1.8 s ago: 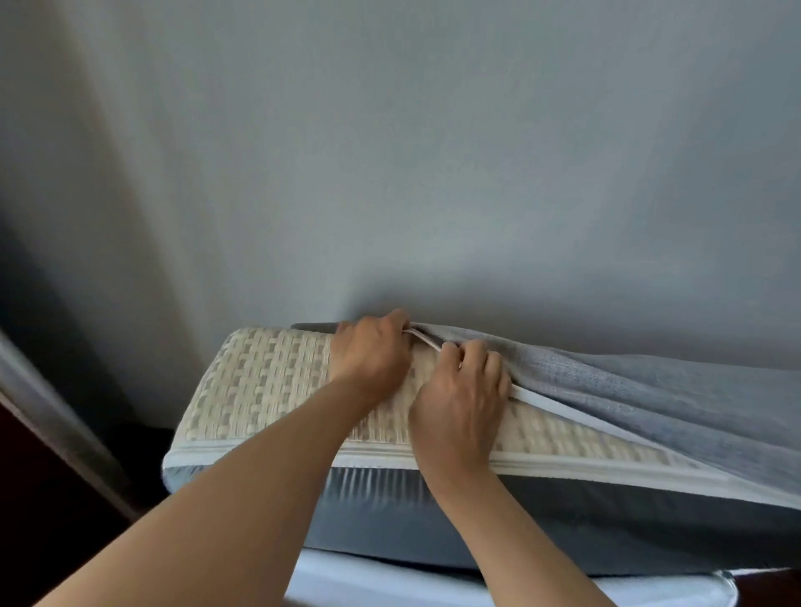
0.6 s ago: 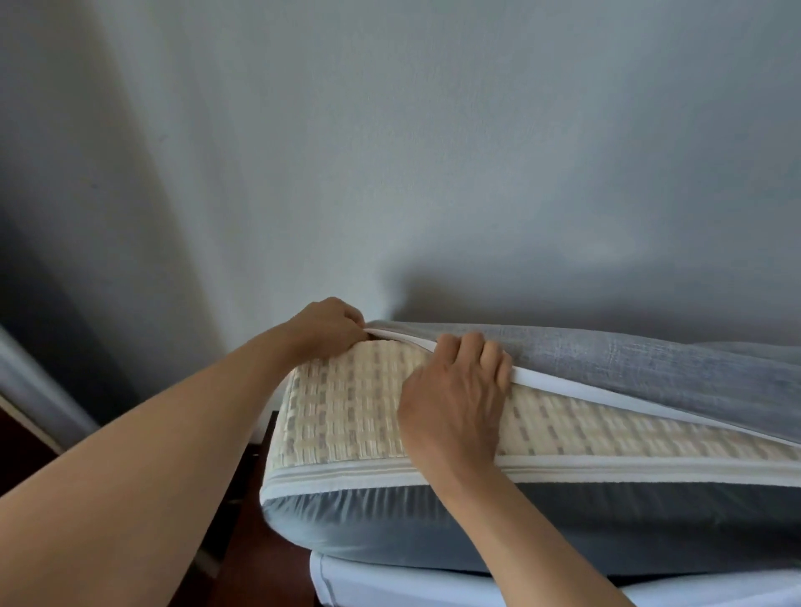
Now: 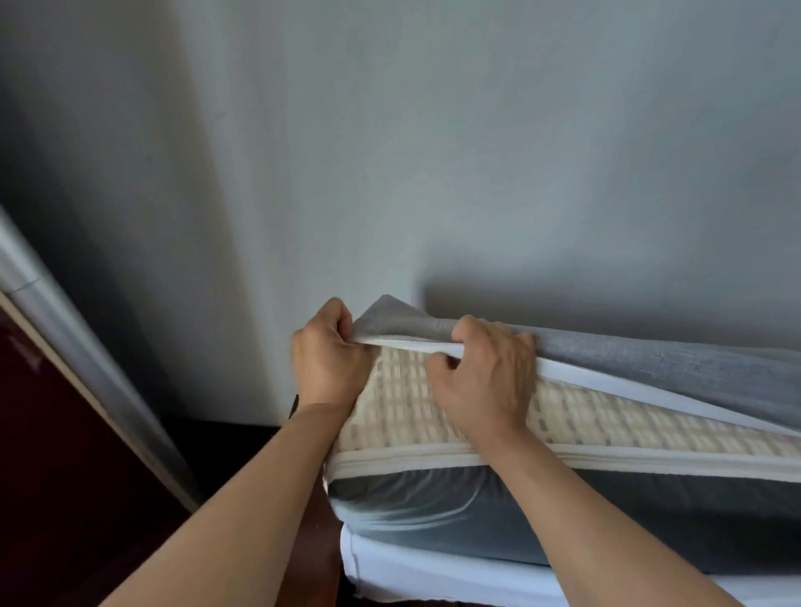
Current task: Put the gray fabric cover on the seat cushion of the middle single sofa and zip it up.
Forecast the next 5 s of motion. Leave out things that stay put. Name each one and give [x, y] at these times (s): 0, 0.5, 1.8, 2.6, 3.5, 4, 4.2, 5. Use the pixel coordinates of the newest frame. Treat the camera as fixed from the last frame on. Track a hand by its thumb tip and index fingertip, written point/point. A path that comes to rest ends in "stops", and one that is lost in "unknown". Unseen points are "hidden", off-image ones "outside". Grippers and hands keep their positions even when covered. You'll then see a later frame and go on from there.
gray fabric cushion cover: [613, 365] [639, 420] [613, 408] [672, 393] [698, 384] [735, 391] outside outside
seat cushion: [569, 476] [617, 543] [616, 540] [678, 528] [693, 511] outside outside outside
left hand: [351, 335]/[341, 336] [327, 417]/[335, 387] [352, 453]/[353, 413] [558, 484]/[578, 422] [733, 461]/[772, 411] outside outside outside
right hand: [448, 354]/[461, 357] [478, 410]/[462, 403] [429, 470]/[465, 451] [694, 442]/[714, 438] outside outside outside outside

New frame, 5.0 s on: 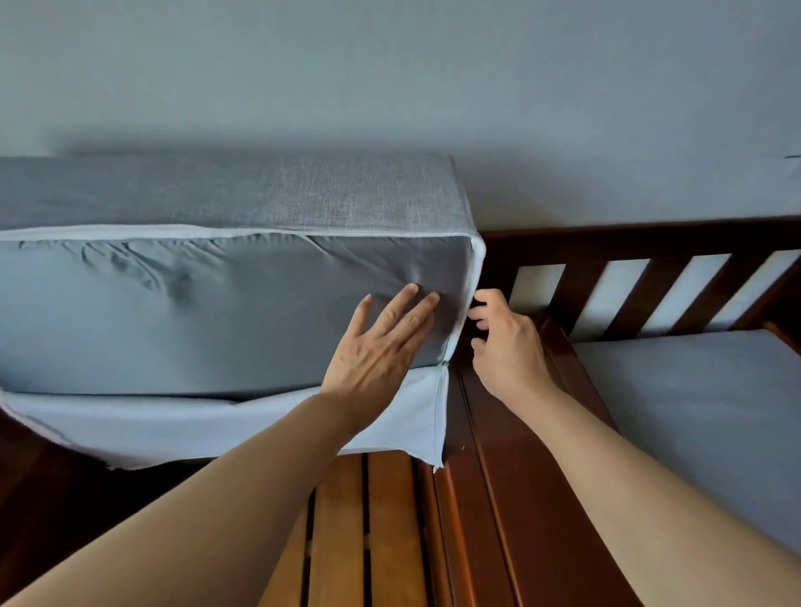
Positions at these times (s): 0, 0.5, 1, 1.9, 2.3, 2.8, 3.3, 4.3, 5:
gray fabric cushion cover: [232, 213] [259, 428] [264, 441] [209, 445] [281, 353] [316, 331] [319, 337] [304, 332] [306, 332]
seat cushion: [225, 319] [189, 308] stops
left hand: [386, 348]/[433, 304] [392, 419]/[418, 373] [386, 456]/[409, 401] [413, 358]/[404, 317] [454, 278]/[473, 280] [455, 232]/[457, 240] [451, 234]/[453, 241] [444, 238]/[450, 239] [441, 235]/[448, 237]
right hand: [480, 332]/[472, 300] [448, 406]/[457, 375] [432, 417]/[425, 419] [438, 376]/[428, 359] [463, 295]/[461, 307] [477, 258]/[472, 255] [495, 274]/[479, 266] [465, 362]/[456, 356] [485, 333]/[480, 316]

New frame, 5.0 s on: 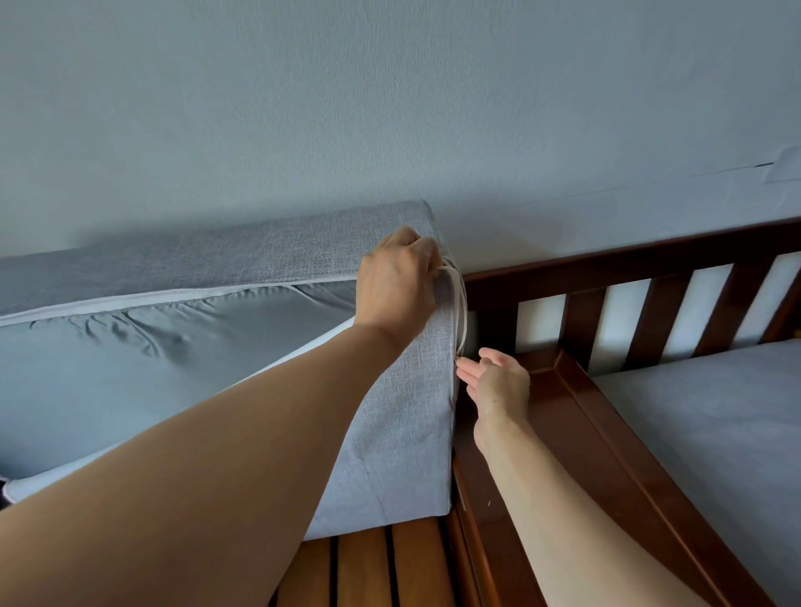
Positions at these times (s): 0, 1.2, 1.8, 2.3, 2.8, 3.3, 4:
gray fabric cushion cover: [300, 382] [271, 360] [237, 371] [167, 367] [167, 363] [152, 364] [67, 377]
left hand: [420, 270]/[427, 271] [357, 284]/[352, 280] [281, 319]/[289, 289] [179, 300]/[162, 310] [184, 296]/[168, 301] [174, 310]/[162, 307] outside
right hand: [483, 365]/[477, 349] [459, 268]/[455, 247] [411, 301]/[399, 266] [418, 293]/[403, 265] [392, 309]/[390, 266] [223, 324]/[211, 292] [152, 341]/[157, 304]

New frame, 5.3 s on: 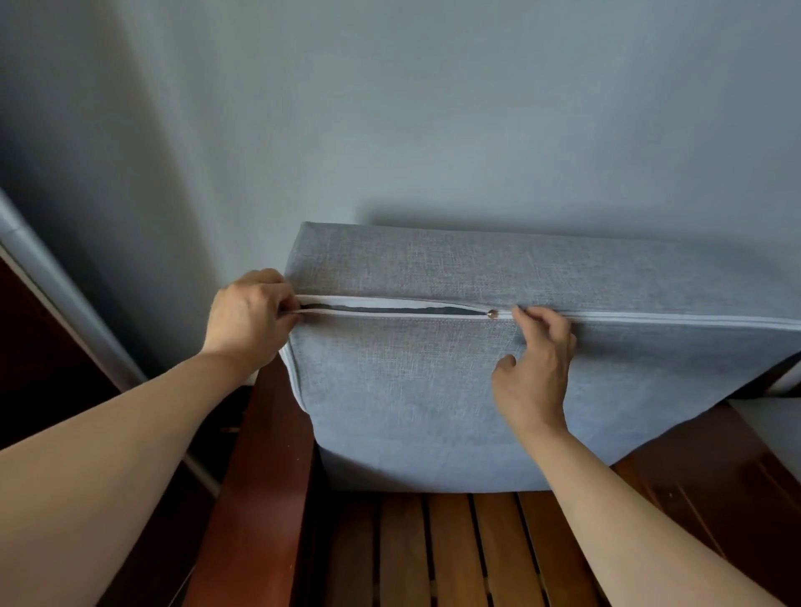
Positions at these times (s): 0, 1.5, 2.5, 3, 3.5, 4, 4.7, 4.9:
gray fabric cushion cover: [513, 357] [475, 353] [492, 356] [483, 356] [495, 357] [512, 350] [549, 352] [544, 354]
left hand: [290, 318]/[287, 316] [298, 311]/[290, 313] [299, 309]/[288, 311] [300, 309]/[288, 311] [294, 309]/[287, 312] [399, 341]/[431, 304] [474, 308]/[469, 316] [451, 303]/[449, 312]
right hand: [518, 359]/[518, 309] [420, 311]/[416, 317] [425, 358]/[426, 318] [406, 311]/[421, 316] [465, 319]/[469, 302] [495, 338]/[499, 304] [479, 326]/[485, 307] [477, 323]/[481, 310]

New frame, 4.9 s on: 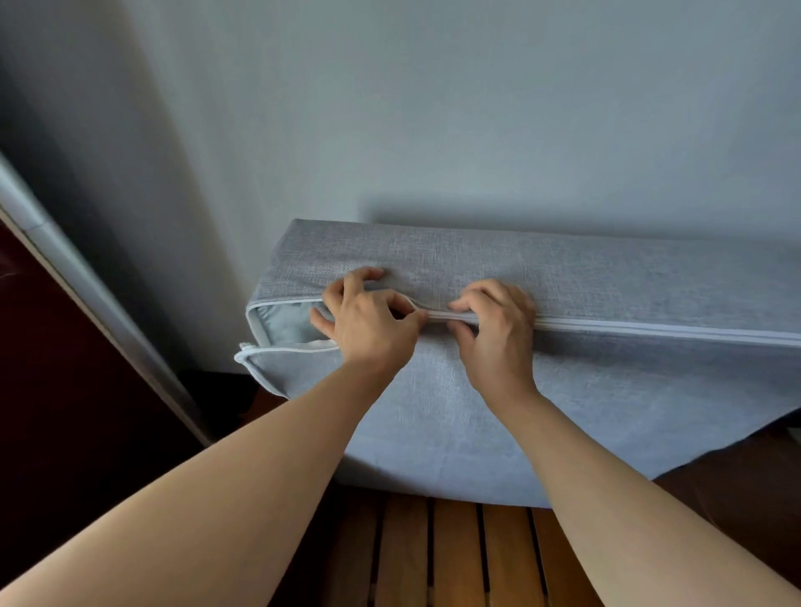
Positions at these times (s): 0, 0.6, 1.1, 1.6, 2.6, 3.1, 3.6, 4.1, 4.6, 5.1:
gray fabric cushion cover: [519, 363] [461, 356] [403, 349] [388, 349] [384, 336] [388, 360] [389, 379] [392, 375] [397, 375] [427, 386]
seat cushion: [288, 325] hidden hidden hidden hidden hidden hidden hidden hidden [396, 404]
left hand: [422, 304]/[417, 313] [285, 303]/[267, 312] [256, 323]/[258, 323] [257, 307]/[255, 320] [257, 316]/[250, 326] [276, 343]/[273, 356] [293, 381]/[283, 397] [306, 398]/[303, 404] [305, 403]/[303, 400] [314, 401]/[318, 388]
right hand: [453, 326]/[455, 313] [344, 334]/[340, 302] [299, 325]/[290, 303] [283, 340]/[276, 305] [265, 304]/[266, 307] [269, 347]/[248, 328] [292, 374]/[279, 342] [309, 392]/[288, 363] [310, 390]/[288, 363] [353, 391]/[328, 359]

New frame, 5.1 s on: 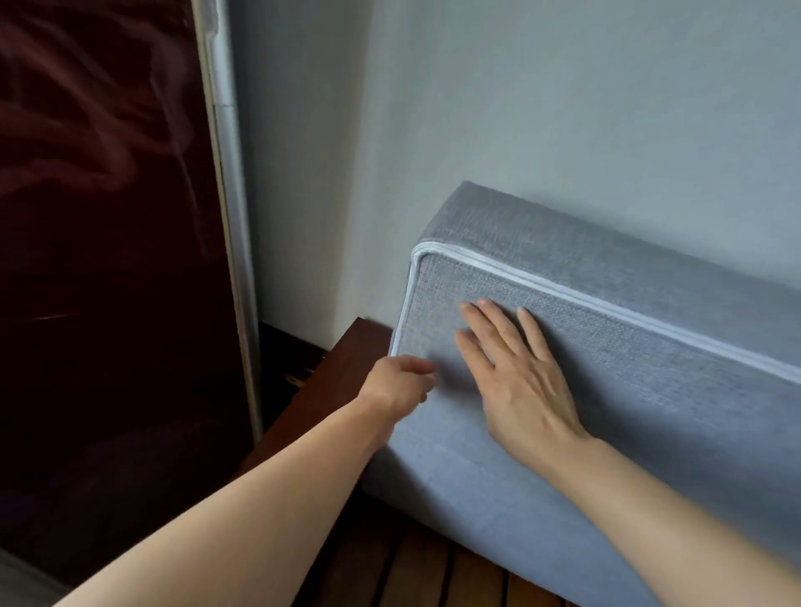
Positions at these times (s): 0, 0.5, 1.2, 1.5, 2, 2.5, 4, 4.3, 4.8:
gray fabric cushion cover: [595, 400] [738, 427] outside outside outside outside outside outside outside
seat cushion: [595, 400] [738, 427] outside outside outside outside outside outside outside
left hand: [435, 374]/[439, 362] [703, 394]/[754, 291] outside/[792, 549] outside outside outside outside outside outside
right hand: [500, 375]/[473, 331] [761, 419]/outside outside outside outside outside outside outside outside

